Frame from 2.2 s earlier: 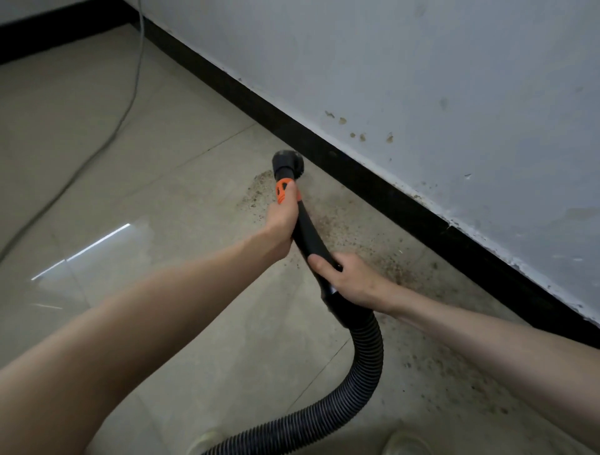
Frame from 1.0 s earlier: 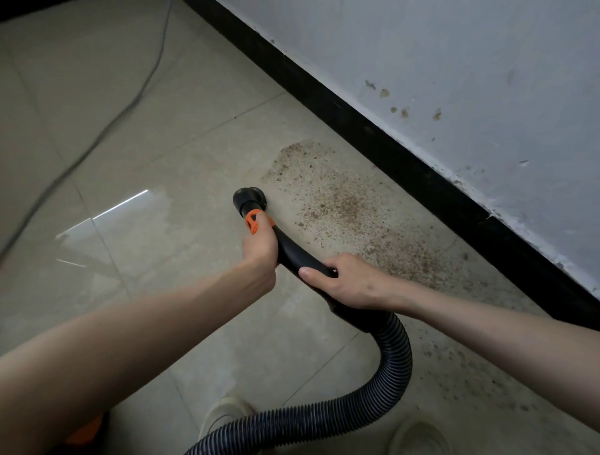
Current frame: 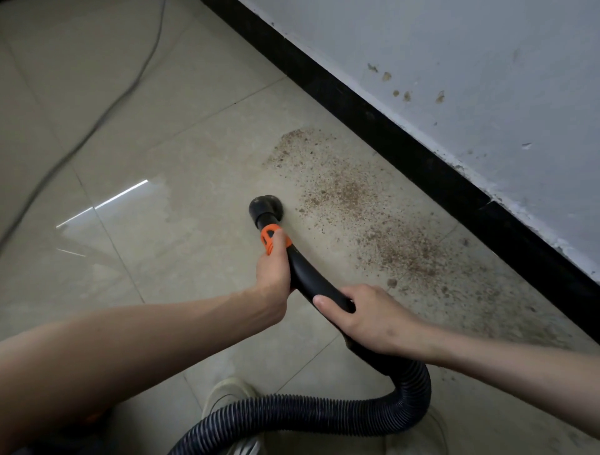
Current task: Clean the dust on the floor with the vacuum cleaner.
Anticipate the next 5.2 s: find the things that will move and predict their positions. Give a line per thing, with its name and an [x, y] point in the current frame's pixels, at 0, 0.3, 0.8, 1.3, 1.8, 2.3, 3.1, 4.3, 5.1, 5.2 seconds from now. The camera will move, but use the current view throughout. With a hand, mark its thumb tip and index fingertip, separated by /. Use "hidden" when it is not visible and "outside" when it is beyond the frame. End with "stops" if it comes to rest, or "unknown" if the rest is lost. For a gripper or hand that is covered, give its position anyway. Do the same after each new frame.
black vacuum hose wand with orange collar and brush nozzle: [308, 278] [311, 264] [292, 209] [304, 178] [305, 162] [289, 154] [353, 188] [334, 198] [313, 232] [311, 233]
left hand: [281, 231]/[292, 249] [286, 218]/[295, 237] [269, 166]/[283, 189] [289, 137]/[301, 162] [293, 118]/[297, 145] [278, 109]/[278, 133] [354, 138]/[352, 164] [325, 152]/[328, 168] [291, 185]/[296, 209] [290, 187]/[296, 210]
right hand: [313, 295]/[342, 317] [312, 279]/[344, 305] [285, 214]/[310, 234] [295, 180]/[310, 204] [296, 162]/[306, 187] [283, 152]/[290, 180] [347, 186]/[347, 220] [330, 188]/[320, 234] [309, 241]/[333, 270] [306, 242]/[329, 271]

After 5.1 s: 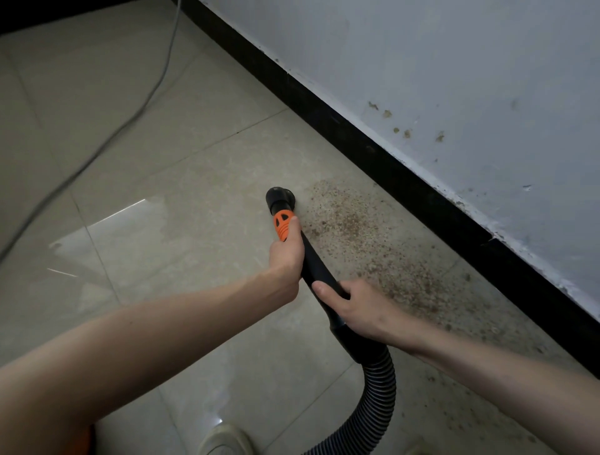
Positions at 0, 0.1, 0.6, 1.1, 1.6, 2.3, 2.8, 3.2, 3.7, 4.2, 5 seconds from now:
black vacuum hose wand with orange collar and brush nozzle: [315, 268] [313, 270] [323, 244] [340, 225] [357, 230] [396, 256] [407, 238] [393, 240] [383, 264] [355, 284] [345, 281]
left hand: [293, 218]/[297, 241] [292, 221]/[297, 243] [307, 197]/[309, 221] [330, 180]/[330, 206] [353, 183]/[350, 208] [400, 209]/[391, 230] [409, 192]/[402, 211] [386, 196]/[389, 211] [371, 218]/[373, 231] [341, 229]/[344, 248] [333, 232]/[337, 252]
right hand: [312, 280]/[336, 311] [308, 281]/[331, 312] [316, 251]/[334, 281] [332, 231]/[346, 262] [348, 236]/[362, 266] [395, 260]/[389, 298] [413, 229]/[383, 267] [397, 230]/[375, 273] [388, 255]/[377, 309] [361, 299]/[367, 342] [345, 283]/[348, 315]

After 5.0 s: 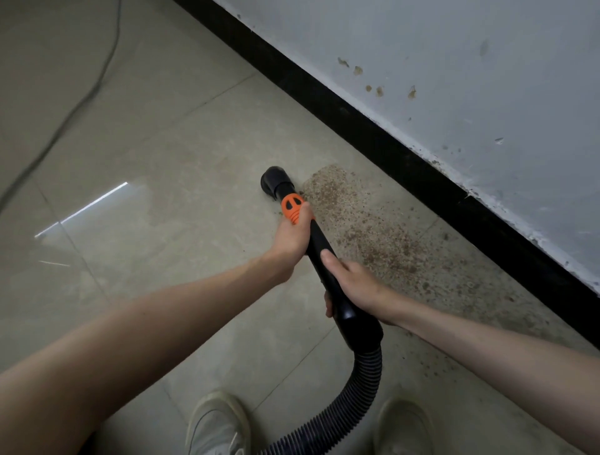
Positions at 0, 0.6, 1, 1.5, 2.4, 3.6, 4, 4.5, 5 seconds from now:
black vacuum hose wand with orange collar and brush nozzle: [320, 250] [289, 251] [263, 302] [314, 355] [312, 344] [356, 257] [380, 239] [399, 269] [451, 270]
left hand: [306, 202]/[311, 223] [272, 196]/[281, 218] [228, 240]/[240, 264] [284, 290]/[290, 305] [281, 276]/[292, 288] [328, 204]/[325, 225] [362, 180]/[350, 203] [384, 207]/[367, 226] [442, 209]/[443, 235]
right hand: [318, 253]/[323, 284] [289, 264]/[302, 296] [268, 332]/[302, 360] [333, 415]/[342, 408] [339, 417]/[359, 398] [389, 310]/[394, 296] [402, 283]/[410, 286] [413, 316]/[437, 317] [468, 309]/[441, 322]

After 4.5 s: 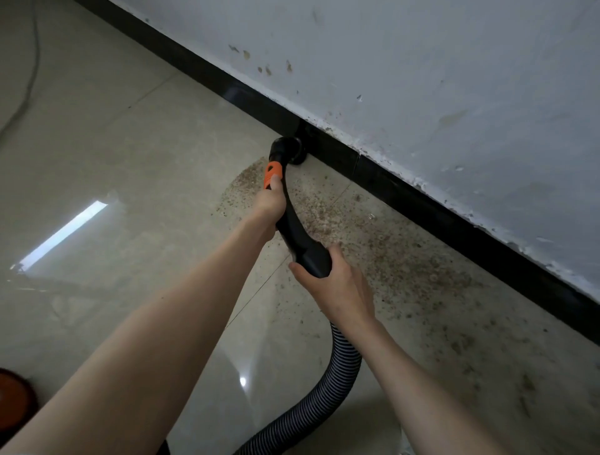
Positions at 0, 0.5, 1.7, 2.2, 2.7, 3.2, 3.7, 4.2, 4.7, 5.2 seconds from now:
black vacuum hose wand with orange collar and brush nozzle: [292, 227] [329, 219] [287, 232] [261, 255] [223, 276] [234, 313] [256, 302] [279, 265] [320, 265] [359, 261]
left hand: [276, 173]/[275, 196] [322, 167]/[326, 190] [271, 181]/[268, 197] [242, 203]/[254, 220] [204, 219]/[218, 235] [211, 258]/[224, 273] [232, 248]/[243, 264] [268, 211]/[274, 231] [316, 208]/[311, 230] [359, 203]/[351, 222]
right hand: [290, 261]/[321, 262] [333, 247]/[323, 265] [292, 262]/[282, 285] [265, 286]/[273, 310] [224, 319]/[249, 328] [237, 375]/[267, 356] [261, 339]/[285, 346] [278, 289]/[300, 309] [315, 290]/[331, 312] [359, 283]/[342, 316]

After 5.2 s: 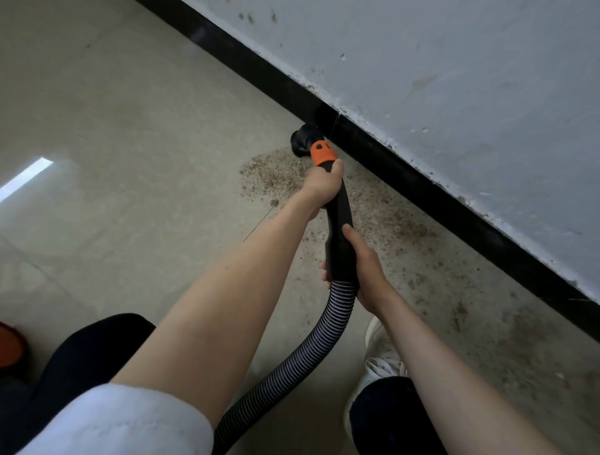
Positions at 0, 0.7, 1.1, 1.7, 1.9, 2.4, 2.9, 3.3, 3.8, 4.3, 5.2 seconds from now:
black vacuum hose wand with orange collar and brush nozzle: [338, 210] [311, 217] [281, 242] [261, 280] [260, 280] [285, 262] [330, 234] [365, 221] [380, 228] [383, 236] [330, 268]
left hand: [340, 159]/[331, 178] [303, 166]/[294, 183] [267, 189]/[273, 208] [241, 228]/[252, 249] [244, 229]/[244, 245] [268, 212]/[261, 229] [310, 187]/[307, 206] [351, 174]/[342, 192] [373, 184]/[363, 200] [379, 189]/[371, 204] [315, 217]/[319, 233]
right hand: [340, 227]/[323, 255] [312, 233]/[299, 267] [283, 262]/[283, 294] [253, 312]/[271, 327] [250, 314]/[272, 324] [285, 291]/[300, 301] [340, 258]/[350, 274] [373, 239]/[376, 256] [387, 246]/[383, 267] [392, 250]/[372, 279] [339, 285]/[336, 315]

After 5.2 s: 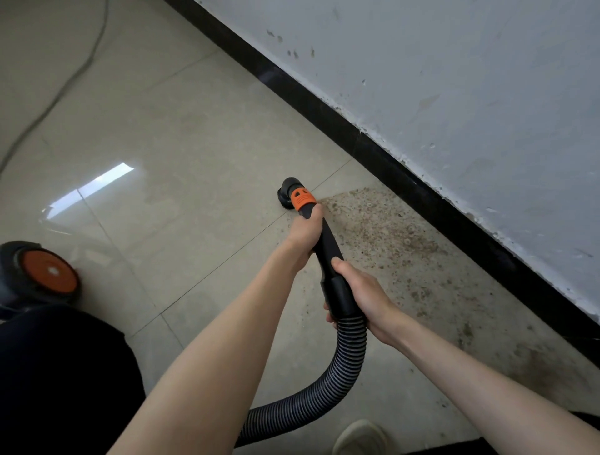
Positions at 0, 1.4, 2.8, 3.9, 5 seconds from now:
black vacuum hose wand with orange collar and brush nozzle: [326, 249] [315, 335] [335, 381] [355, 411] outside
left hand: [320, 206]/[323, 222] [306, 287]/[308, 301] [325, 323]/[326, 336] [348, 357]/[348, 376] outside
right hand: [328, 259]/[323, 286] [316, 360]/[322, 385] [334, 407]/[339, 439] [347, 413]/[352, 449] outside

